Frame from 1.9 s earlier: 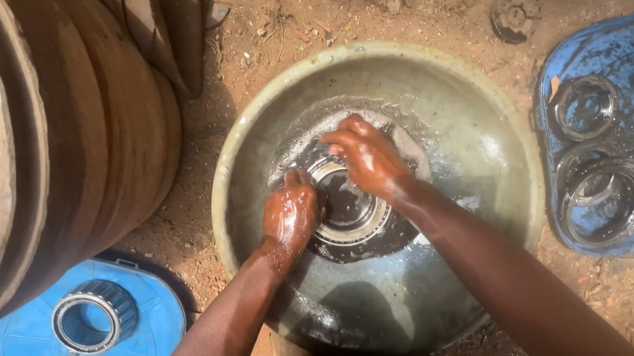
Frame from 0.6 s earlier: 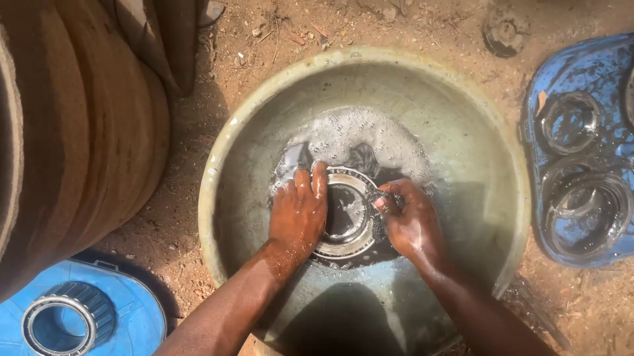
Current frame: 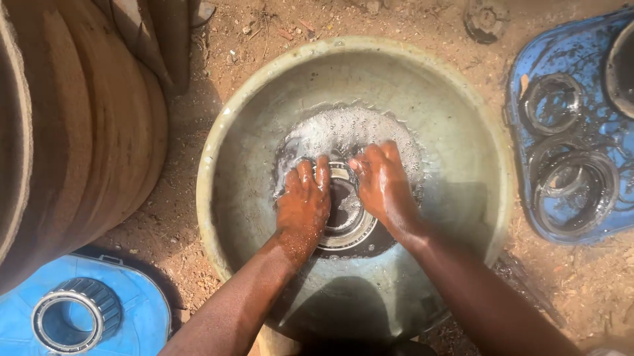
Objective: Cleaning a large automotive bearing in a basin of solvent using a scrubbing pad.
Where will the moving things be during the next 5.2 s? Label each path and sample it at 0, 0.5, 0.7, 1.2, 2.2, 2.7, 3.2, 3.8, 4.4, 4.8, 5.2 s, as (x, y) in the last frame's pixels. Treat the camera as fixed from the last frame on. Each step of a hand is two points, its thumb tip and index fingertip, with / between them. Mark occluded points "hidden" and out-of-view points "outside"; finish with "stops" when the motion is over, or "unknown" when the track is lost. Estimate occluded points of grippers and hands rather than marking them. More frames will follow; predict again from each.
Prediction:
dark scrubbing pad: (401, 192) (414, 191) (405, 193) (383, 197) (385, 177) (390, 225) (392, 209) (387, 174) (395, 187) (399, 195) (385, 165)
left hand: (315, 195)/(317, 154) (318, 225)/(303, 166) (305, 215)/(294, 166) (308, 199)/(315, 159) (312, 199)/(311, 161) (327, 213)/(290, 171) (315, 197)/(317, 162) (327, 191)/(328, 159) (326, 191)/(326, 158) (327, 194)/(328, 157) (330, 189)/(329, 158)
right hand: (370, 152)/(371, 154) (418, 202)/(417, 179) (402, 206)/(408, 184) (379, 201)/(386, 186) (403, 177)/(392, 166) (390, 232)/(395, 202) (385, 214)/(394, 205) (375, 178)/(385, 179) (369, 188)/(369, 174) (383, 197)/(389, 189) (368, 173)/(374, 164)

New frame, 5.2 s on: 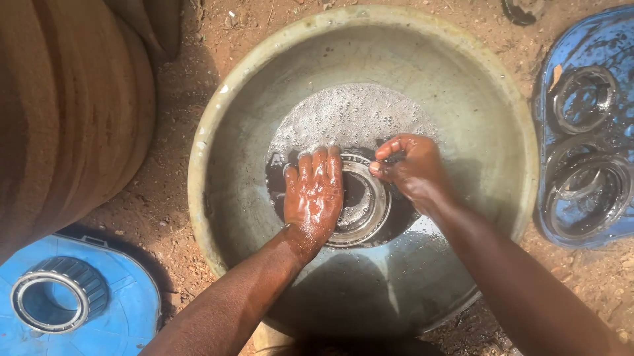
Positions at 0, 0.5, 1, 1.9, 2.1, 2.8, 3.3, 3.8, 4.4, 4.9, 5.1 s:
dark scrubbing pad: (390, 158) (404, 190) (411, 175) (398, 173) (400, 178) (406, 197) (410, 210) (407, 201) (381, 150) (407, 203) (409, 195)
left hand: (329, 182)/(331, 147) (327, 182)/(332, 146) (308, 212)/(295, 168) (333, 180)/(336, 144) (336, 181)/(335, 144) (333, 199)/(318, 147) (335, 186)/(351, 145) (339, 205)/(342, 150) stops
right hand: (372, 166)/(379, 156) (385, 183)/(395, 184) (402, 207)/(406, 191) (397, 167)/(406, 164) (371, 165)/(368, 142) (421, 205)/(421, 204) (407, 209)/(409, 199) (399, 205)/(399, 194) (387, 144)/(370, 149) (395, 227)/(394, 196) (389, 211)/(387, 175)

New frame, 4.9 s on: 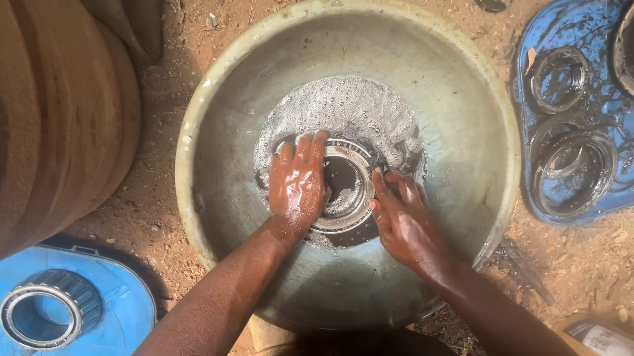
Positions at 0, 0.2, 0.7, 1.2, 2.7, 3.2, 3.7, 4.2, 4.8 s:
large tapered roller bearing: (335, 185) (334, 184) (340, 177) (346, 176) (343, 187) (348, 185) stops
dark scrubbing pad: (390, 184) (388, 173) (375, 142) hidden (358, 146) (400, 208) (404, 197) (399, 184) (363, 142)
left hand: (326, 193)/(324, 134) (326, 189)/(323, 131) (328, 180)/(320, 126) (330, 178)/(304, 133) (330, 180)/(333, 135) (332, 186)/(335, 134) (334, 191)/(337, 135) (329, 187)/(334, 135) (334, 188)/(331, 137)
right hand: (380, 208)/(378, 178) (371, 191)/(366, 156) (366, 167)/(350, 137) (414, 176)/(407, 162) (355, 146)/(354, 139) (387, 208)/(393, 197) (394, 190)/(396, 183) (394, 183)/(392, 173) (357, 140)/(361, 132)

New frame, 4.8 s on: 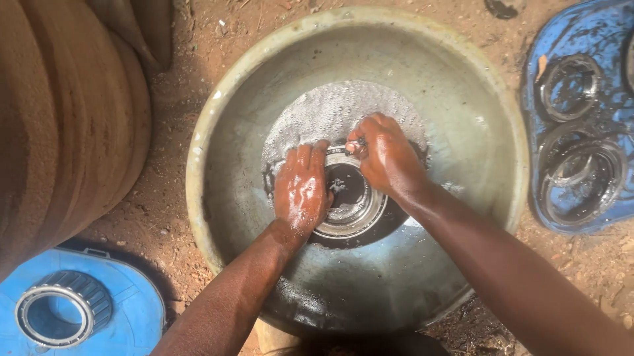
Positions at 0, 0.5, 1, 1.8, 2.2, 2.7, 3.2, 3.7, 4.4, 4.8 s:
dark scrubbing pad: (359, 147) (398, 185) (391, 185) (362, 151) (391, 194) (391, 193) (373, 152) (389, 189) (386, 175) (384, 166)
left hand: (329, 194)/(326, 143) (320, 182)/(317, 142) (316, 188)/(307, 148) (320, 184)/(312, 140) (316, 187)/(304, 152) (311, 178)/(305, 140) (323, 194)/(308, 138) (319, 191)/(305, 137) (324, 193)/(311, 139) (323, 195)/(309, 141)
right hand: (352, 146)/(357, 138) (393, 183)/(395, 178) (386, 181)/(385, 176) (368, 151)/(359, 145) (391, 195)/(389, 180) (387, 200)/(381, 185) (371, 152)/(365, 145) (384, 184)/(381, 176) (340, 139)/(329, 137) (380, 171)/(374, 161)

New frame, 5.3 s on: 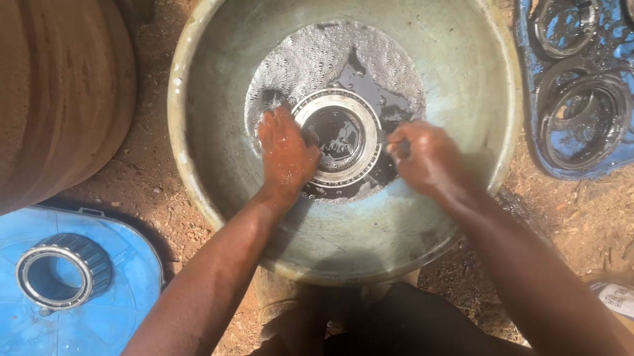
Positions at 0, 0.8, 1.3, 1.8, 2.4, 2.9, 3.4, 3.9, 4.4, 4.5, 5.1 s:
large tapered roller bearing: (334, 137) (340, 139) (342, 145) (344, 145) (332, 136) (331, 145) (320, 149) (317, 139) (317, 143) (317, 143) (312, 144)
dark scrubbing pad: (399, 148) (398, 145) (323, 97) (388, 172) (375, 154) (363, 137) (335, 89) (358, 136) (320, 114) (331, 119) (287, 148)
left hand: (312, 141)/(289, 103) (321, 135)/(308, 94) (322, 129)/(319, 91) (325, 142)/(320, 95) (343, 187)/(338, 175) (310, 118)/(325, 143) (280, 117)/(312, 123) (284, 96)/(295, 122) (296, 103)/(298, 129) (295, 104)/(296, 129) (262, 106)/(287, 135)
right hand: (401, 145)/(397, 141) (393, 154)/(391, 132) (337, 93)/(328, 67) (397, 169)/(386, 174) (390, 153)/(393, 112) (365, 140)/(372, 121) (329, 97)/(324, 74) (371, 125)/(368, 123) (341, 111)/(323, 96) (351, 112)/(340, 104) (301, 159)/(299, 153)

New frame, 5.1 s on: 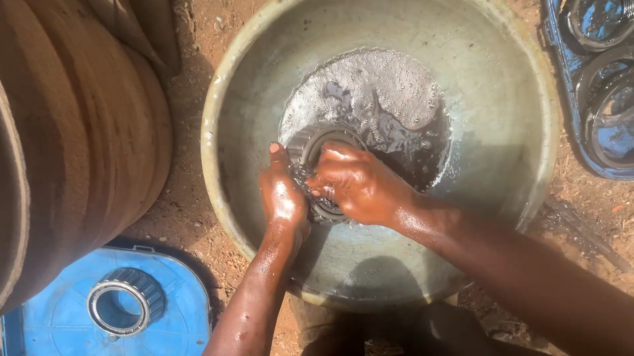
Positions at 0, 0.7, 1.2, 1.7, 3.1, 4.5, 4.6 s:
large tapered roller bearing: (330, 170) (332, 145) (314, 159) (355, 191) (351, 195) (371, 210) (376, 208)
dark scrubbing pad: (305, 181) (383, 146) (383, 147) (420, 145) (420, 145) hidden hidden
left hand: (277, 144)/(304, 165) (344, 157)/(329, 133) (273, 135)/(310, 136) (279, 195)/(356, 171) (271, 207)/(358, 172) (289, 212)/(375, 183) (291, 207)/(380, 187)
right hand: (319, 191)/(316, 186) (403, 160)/(393, 136) (381, 168)/(387, 137) (378, 161)/(346, 148) (384, 141)/(346, 159) (393, 134)/(382, 150) (409, 130)/(395, 145)

